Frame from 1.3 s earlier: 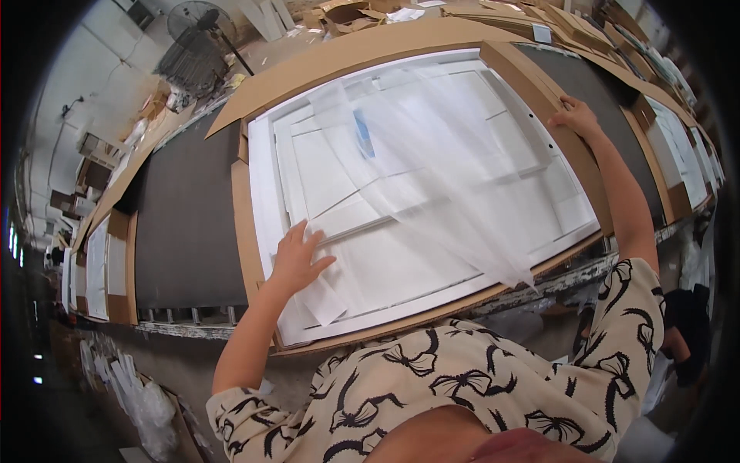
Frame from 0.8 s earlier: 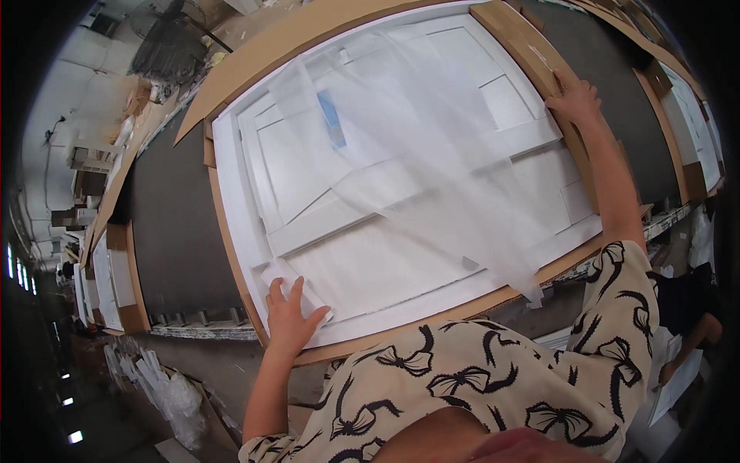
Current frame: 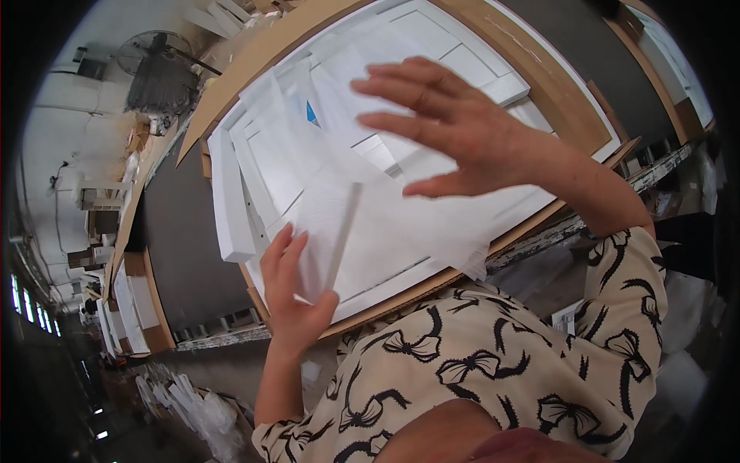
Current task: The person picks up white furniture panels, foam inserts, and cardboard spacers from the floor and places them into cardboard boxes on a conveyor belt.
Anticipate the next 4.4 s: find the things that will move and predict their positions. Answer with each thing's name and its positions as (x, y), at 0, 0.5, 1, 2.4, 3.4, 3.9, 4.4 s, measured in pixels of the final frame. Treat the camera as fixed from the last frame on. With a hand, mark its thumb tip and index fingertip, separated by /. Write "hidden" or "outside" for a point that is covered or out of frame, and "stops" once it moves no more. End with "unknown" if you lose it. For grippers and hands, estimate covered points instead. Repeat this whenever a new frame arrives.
small white foam block: (326, 237) (538, 94) (549, 108) hidden hidden hidden hidden
left hand: (314, 291)/(307, 245) (286, 209)/(270, 188) (261, 222)/(248, 208) (386, 415)/(389, 417) (308, 428)/(314, 428) (246, 423)/(250, 423) (215, 404)/(218, 404)
right hand: (423, 165)/(373, 112) (530, 120)/(546, 92) (555, 126)/(553, 98) (219, 369)/(203, 374) (222, 384)/(221, 381) (206, 365)/(207, 362) (193, 358)/(194, 355)

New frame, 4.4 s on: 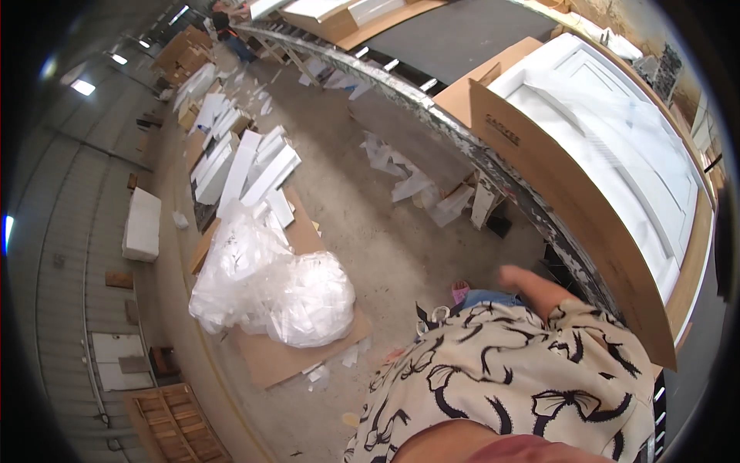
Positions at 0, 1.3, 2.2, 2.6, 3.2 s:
thin white rectangular sheet: (280, 208) (280, 208) (280, 208) (280, 208) (293, 200)
left hand: (404, 348)/(400, 345) (304, 223)/(304, 229) (304, 186)/(310, 189) (301, 181)/(306, 183) (299, 199)/(307, 198)
right hand: (508, 284)/(511, 282) (353, 127)/(358, 126) (299, 142)/(303, 138) (291, 177)/(297, 178) (301, 184)/(306, 186)

